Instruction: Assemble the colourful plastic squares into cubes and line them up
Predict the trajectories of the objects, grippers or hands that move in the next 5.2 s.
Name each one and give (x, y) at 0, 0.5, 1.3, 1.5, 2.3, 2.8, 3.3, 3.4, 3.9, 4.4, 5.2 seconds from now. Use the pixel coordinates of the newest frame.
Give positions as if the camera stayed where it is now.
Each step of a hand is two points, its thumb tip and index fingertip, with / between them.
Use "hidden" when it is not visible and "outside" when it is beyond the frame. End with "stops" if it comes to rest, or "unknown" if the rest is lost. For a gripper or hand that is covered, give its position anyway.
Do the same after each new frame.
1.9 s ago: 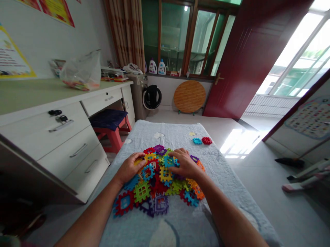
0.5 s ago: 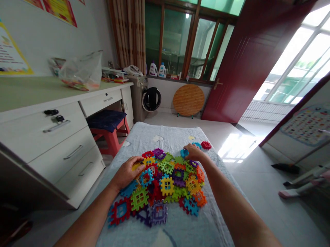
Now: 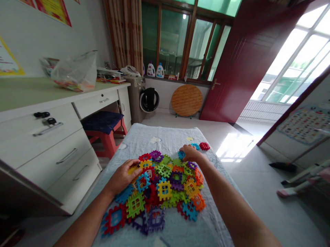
blue plastic square: (182, 154) (194, 142) (194, 145) stops
purple plastic square: (191, 165) (191, 165) (191, 165) (191, 165) (191, 165) (191, 165) (191, 163) (191, 163) (203, 170) (202, 179) (202, 179)
green plastic square: hidden (189, 169) (189, 169) (189, 169) (189, 169) (189, 169) (189, 169) (189, 169) (189, 169) (189, 169) (193, 157)
right hand: (184, 160)/(180, 153) (195, 148)/(191, 140) (196, 150)/(191, 143) (196, 150)/(191, 143) (179, 165)/(175, 159) (186, 156)/(182, 152) (189, 170)/(186, 161) (189, 171)/(186, 162) (194, 165)/(198, 167) (197, 162)/(196, 165) (190, 160)/(191, 154)

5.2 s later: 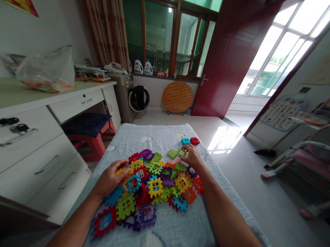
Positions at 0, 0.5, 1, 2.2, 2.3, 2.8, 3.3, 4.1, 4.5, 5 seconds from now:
green plastic square: (172, 154) (172, 154) (172, 154) (175, 153) (175, 153) (175, 142) stops
green plastic square: (183, 152) (180, 151) (174, 152) (176, 152) (175, 152) (175, 140) stops
green plastic square: (157, 158) (157, 158) (157, 158) (157, 158) (157, 158) (157, 158) (157, 158) (157, 158) (156, 158) (168, 153)
right hand: (180, 156)/(182, 150) (178, 156)/(179, 149) (171, 159)/(173, 152) (175, 159)/(175, 146) (175, 159)/(174, 146) (178, 146)/(173, 134) (180, 140)/(176, 133) (174, 147)/(169, 140) (160, 157)/(157, 154) (172, 156)/(168, 153)

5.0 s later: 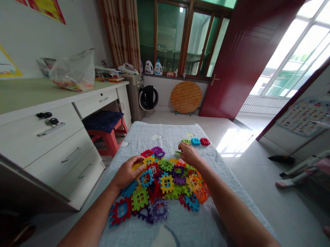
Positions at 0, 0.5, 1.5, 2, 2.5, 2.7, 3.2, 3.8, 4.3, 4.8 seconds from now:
green plastic square: (178, 152) hidden hidden (179, 157) (180, 157) (180, 157) (182, 156) (186, 156) (185, 155) (189, 146)
green plastic window square: (166, 165) (167, 164) (179, 156) (183, 153) (181, 155) (181, 155) (183, 154) (186, 155) (185, 153) (189, 145)
right hand: (182, 155)/(179, 152) (165, 170)/(166, 162) (180, 162)/(176, 154) (183, 159)/(180, 148) (180, 162)/(178, 152) (181, 162)/(178, 151) (187, 154)/(182, 149) (185, 160)/(186, 150) (183, 158)/(185, 148) (188, 151)/(188, 139)

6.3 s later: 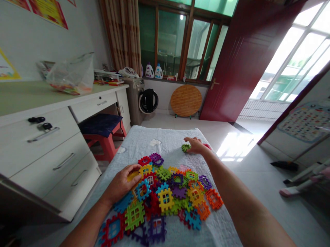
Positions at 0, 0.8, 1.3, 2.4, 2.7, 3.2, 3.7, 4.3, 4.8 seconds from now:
green plastic square: (178, 180) (178, 180) (178, 180) (178, 180) (182, 179) (182, 174) (196, 166) (197, 163) (195, 165)
green plastic window square: (192, 176) (192, 176) (192, 176) (194, 171) (196, 168) stops
right hand: (189, 151)/(184, 141) (190, 151)/(183, 141) (193, 169)/(190, 161) (190, 177)/(186, 168) (184, 188)/(179, 174) (188, 177)/(181, 166) (200, 166)/(197, 163) (198, 169)/(198, 158) (196, 172)/(196, 161)

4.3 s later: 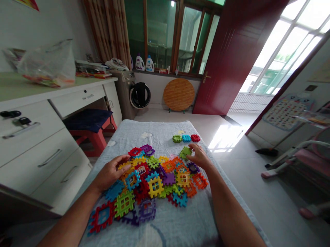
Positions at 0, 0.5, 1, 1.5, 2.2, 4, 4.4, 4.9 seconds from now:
green plastic square: (186, 152) (184, 154) (184, 154) (185, 153) (177, 136) stops
green plastic window square: (183, 155) (184, 155) (184, 155) (184, 154) (176, 137) (178, 138) hidden hidden
purple plastic square: (147, 148) (147, 148) (147, 148) (147, 148) hidden hidden (157, 151) (162, 150)
right hand: (187, 157)/(187, 147) (185, 160)/(185, 150) (185, 159)/(184, 148) (184, 157)/(184, 146) (180, 140)/(175, 129) (187, 155)/(185, 152) stops

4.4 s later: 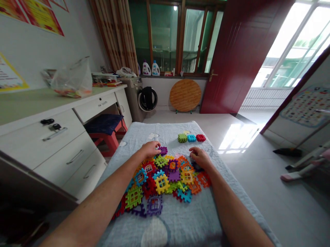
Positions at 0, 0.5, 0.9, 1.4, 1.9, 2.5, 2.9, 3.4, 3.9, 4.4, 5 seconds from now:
purple plastic square: (162, 150) (167, 149) (170, 153) (163, 148) (163, 156) (164, 156) (163, 156) (162, 158) hidden hidden (169, 142)
purple plastic square: (173, 165) (173, 165) (173, 165) (173, 165) (173, 165) (172, 165) (174, 162) (172, 163) (174, 162) (175, 162) (169, 143)
left hand: (160, 151)/(160, 148) (164, 151)/(166, 147) (167, 156)/(171, 154) (160, 149)/(165, 145) (163, 159)/(165, 157) (163, 164)/(168, 156) (164, 166)/(167, 154) (166, 166)/(164, 155) (179, 172)/(174, 158) (175, 168)/(173, 161) (168, 147)/(168, 141)
right hand: (192, 154)/(189, 152) (192, 154)/(189, 151) (192, 154)/(189, 152) (191, 155)/(189, 152) (181, 157)/(182, 157) (178, 163)/(175, 160) (178, 163)/(175, 158) (182, 165)/(175, 162) (192, 155)/(187, 153) (197, 151)/(194, 150) (198, 150)/(196, 149)

